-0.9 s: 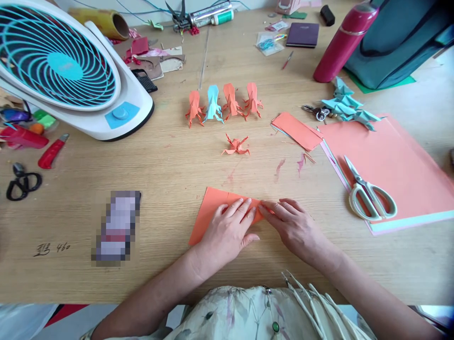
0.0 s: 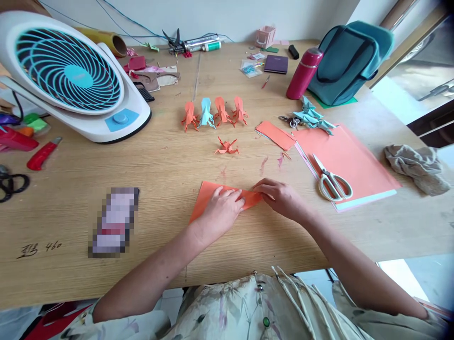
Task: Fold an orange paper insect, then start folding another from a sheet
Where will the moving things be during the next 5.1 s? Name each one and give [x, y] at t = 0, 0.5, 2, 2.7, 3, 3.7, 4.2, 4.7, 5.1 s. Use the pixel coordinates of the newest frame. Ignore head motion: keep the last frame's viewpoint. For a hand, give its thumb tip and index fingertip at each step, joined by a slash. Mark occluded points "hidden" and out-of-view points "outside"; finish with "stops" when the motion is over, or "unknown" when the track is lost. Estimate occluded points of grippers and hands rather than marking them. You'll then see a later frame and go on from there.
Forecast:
left hand: [239, 206]/[244, 201] [239, 206]/[243, 201] [242, 214]/[249, 202] [245, 228]/[253, 211] [245, 218]/[254, 206] [241, 224]/[246, 211] [226, 230]/[234, 220] [213, 237]/[224, 226] [202, 246]/[214, 234]
right hand: [263, 193]/[252, 194] [268, 198]/[254, 195] [245, 186]/[233, 185] [241, 189]/[221, 188] stops

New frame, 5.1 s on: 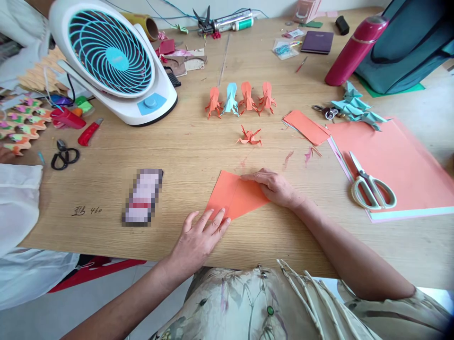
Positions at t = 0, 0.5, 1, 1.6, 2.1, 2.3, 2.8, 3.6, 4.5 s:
folded orange paper sheet: [235, 195] [235, 193] [240, 189] [241, 183] [242, 188] [243, 189] [243, 191] [256, 194] [261, 224]
left hand: [216, 232]/[228, 222] [236, 234]/[241, 216] [229, 218]/[231, 198] [231, 222]/[236, 198] [230, 220]/[229, 194] [227, 216]/[223, 190] [223, 195]/[214, 172] [233, 182]/[232, 177] [231, 233]/[251, 220]
right hand: [262, 182]/[241, 179] [262, 182]/[241, 180] [270, 201]/[251, 193] [244, 220]/[233, 209] [273, 232]/[258, 223] [286, 242]/[269, 230] [281, 231]/[272, 227] [270, 193]/[273, 167] [291, 227]/[266, 213]

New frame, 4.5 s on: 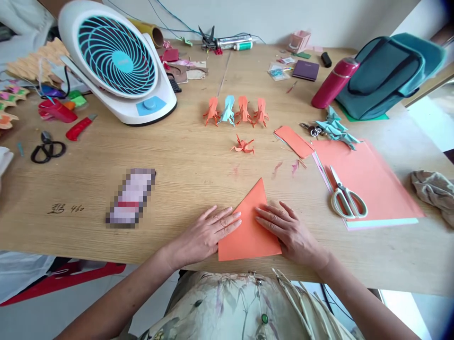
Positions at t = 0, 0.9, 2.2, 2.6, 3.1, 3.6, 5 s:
folded orange paper sheet: [250, 229] [252, 212] [251, 207] [253, 208] [252, 209] [253, 211] [258, 209]
left hand: [220, 237]/[240, 224] [226, 225]/[231, 218] [232, 234]/[247, 227] [232, 232]/[247, 225] [235, 228]/[247, 222] [235, 219]/[247, 213] [244, 215]/[250, 204]
right hand: [278, 233]/[255, 218] [264, 235]/[259, 227] [265, 217]/[262, 220] [275, 228]/[271, 217] [271, 228]/[267, 219] [269, 219]/[269, 211] [269, 207]/[274, 203]

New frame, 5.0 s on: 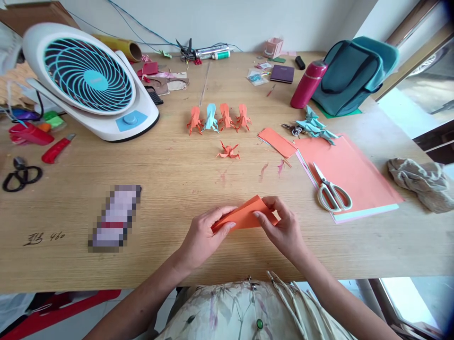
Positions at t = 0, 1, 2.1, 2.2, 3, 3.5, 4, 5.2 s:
folded orange paper sheet: [245, 215] [241, 205] [238, 212] [237, 212] [234, 218] [236, 212] [240, 210] [243, 212]
left hand: [233, 223]/[238, 211] [215, 205]/[215, 195] [211, 198]/[214, 192] [211, 199]/[213, 196] [214, 208]/[213, 206] [204, 197]/[203, 200] [201, 202]/[199, 205] [225, 211]/[222, 214]
right hand: [256, 212]/[261, 207] [259, 197]/[261, 201] [256, 203]/[258, 200] [255, 203]/[256, 199] [251, 205]/[252, 201] [253, 205]/[255, 204] [255, 207]/[256, 208] [247, 209]/[251, 211]

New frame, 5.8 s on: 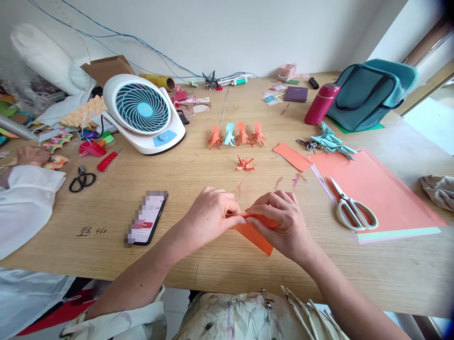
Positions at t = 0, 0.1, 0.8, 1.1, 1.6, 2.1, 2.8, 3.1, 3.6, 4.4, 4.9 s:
folded orange paper sheet: [255, 231] [255, 231] [253, 223] [253, 225] [247, 219] [254, 223] [244, 225] [242, 230] [240, 239] [245, 228] [245, 230]
left hand: [243, 219]/[236, 226] [244, 219]/[236, 225] [236, 213]/[229, 222] [241, 213]/[237, 220] [235, 211]/[231, 219] [245, 209]/[240, 218] [231, 190]/[227, 198] [239, 195]/[235, 198] [246, 226]/[246, 205] [241, 220]/[244, 200] [243, 219]/[246, 201]
right hand: [249, 217]/[247, 216] [248, 215]/[248, 215] [262, 212]/[259, 217] [258, 212]/[256, 218] [274, 204]/[273, 206] [262, 210]/[260, 217] [265, 220]/[272, 231] [260, 228]/[254, 219] [252, 246]/[245, 223] [237, 283]/[228, 253] [220, 300]/[214, 267]

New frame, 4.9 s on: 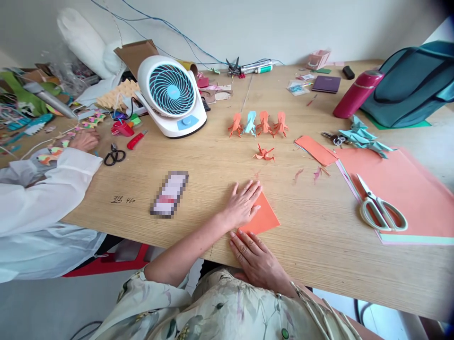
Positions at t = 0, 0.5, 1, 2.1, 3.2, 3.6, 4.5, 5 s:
folded orange paper sheet: [260, 215] [267, 217] [270, 216] [262, 205] [260, 194] [271, 188] [260, 186] [260, 187]
left hand: [259, 205]/[263, 188] [269, 209]/[266, 188] [275, 213]/[267, 187] [266, 216]/[270, 193] [253, 185]/[251, 180] [269, 183]/[269, 184] [268, 194]/[275, 193] [264, 193]/[268, 193]
right hand: [232, 273]/[228, 244] [239, 260]/[228, 247] [262, 251]/[256, 250] [271, 222]/[273, 223] [270, 200]/[270, 210] [285, 194]/[281, 189] [279, 194]/[276, 208] [290, 200]/[280, 200]

